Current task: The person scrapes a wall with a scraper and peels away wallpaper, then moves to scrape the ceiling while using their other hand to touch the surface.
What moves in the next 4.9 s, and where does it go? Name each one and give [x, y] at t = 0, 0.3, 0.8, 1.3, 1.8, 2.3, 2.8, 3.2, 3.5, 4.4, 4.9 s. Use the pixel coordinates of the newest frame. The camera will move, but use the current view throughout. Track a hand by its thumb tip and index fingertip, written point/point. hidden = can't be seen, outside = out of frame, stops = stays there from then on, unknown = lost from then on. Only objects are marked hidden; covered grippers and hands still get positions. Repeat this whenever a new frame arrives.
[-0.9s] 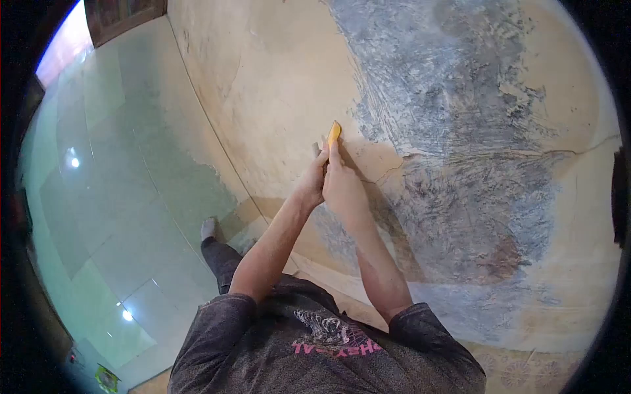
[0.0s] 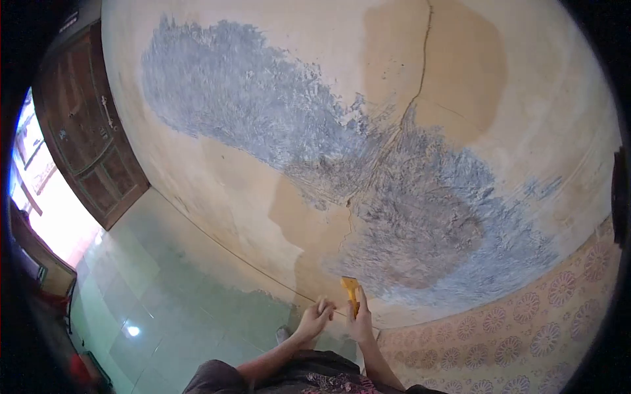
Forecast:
yellow scraper: [351, 288] [345, 297] [337, 290] [408, 160] [416, 145] [445, 128] [429, 156] [445, 139] [448, 131] [453, 132] [460, 125]
small folded piece of paper: [321, 306] [277, 324] [264, 253] [288, 131] stops
left hand: [331, 307]/[333, 309] [288, 321]/[292, 325] [269, 248]/[277, 241] [289, 123]/[304, 107] stops
right hand: [347, 305]/[359, 288] [347, 310]/[353, 292] [338, 307]/[342, 293] [387, 190]/[407, 162] [397, 170]/[416, 140] [420, 158]/[441, 128] [411, 182]/[430, 152] [423, 163]/[444, 133] [422, 162]/[443, 131] [433, 164]/[449, 133] [443, 156]/[455, 126]

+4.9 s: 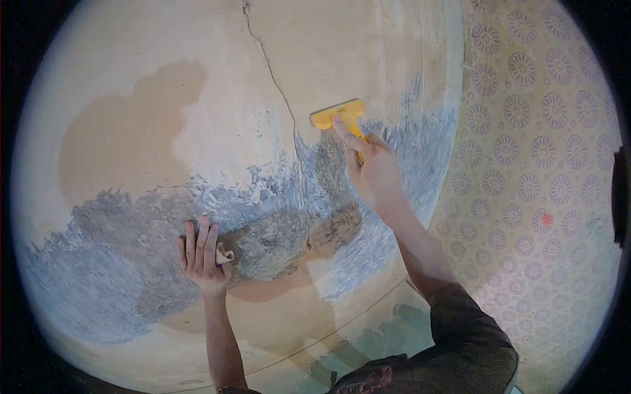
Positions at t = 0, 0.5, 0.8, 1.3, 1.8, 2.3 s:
yellow scraper: [341, 117] [340, 120] [338, 122] [337, 128] [372, 260] [346, 284]
small folded piece of paper: [224, 255] [221, 257] [220, 258] [222, 256] [290, 294] [338, 301]
left hand: [216, 243]/[214, 225] [213, 246]/[211, 226] [214, 246]/[211, 226] [216, 247]/[212, 227] [296, 286]/[291, 272] [337, 298]/[338, 296]
right hand: [349, 148]/[339, 121] [347, 144]/[338, 116] [344, 144]/[336, 119] [339, 150]/[341, 123] [374, 274]/[377, 268] [350, 297]/[348, 295]

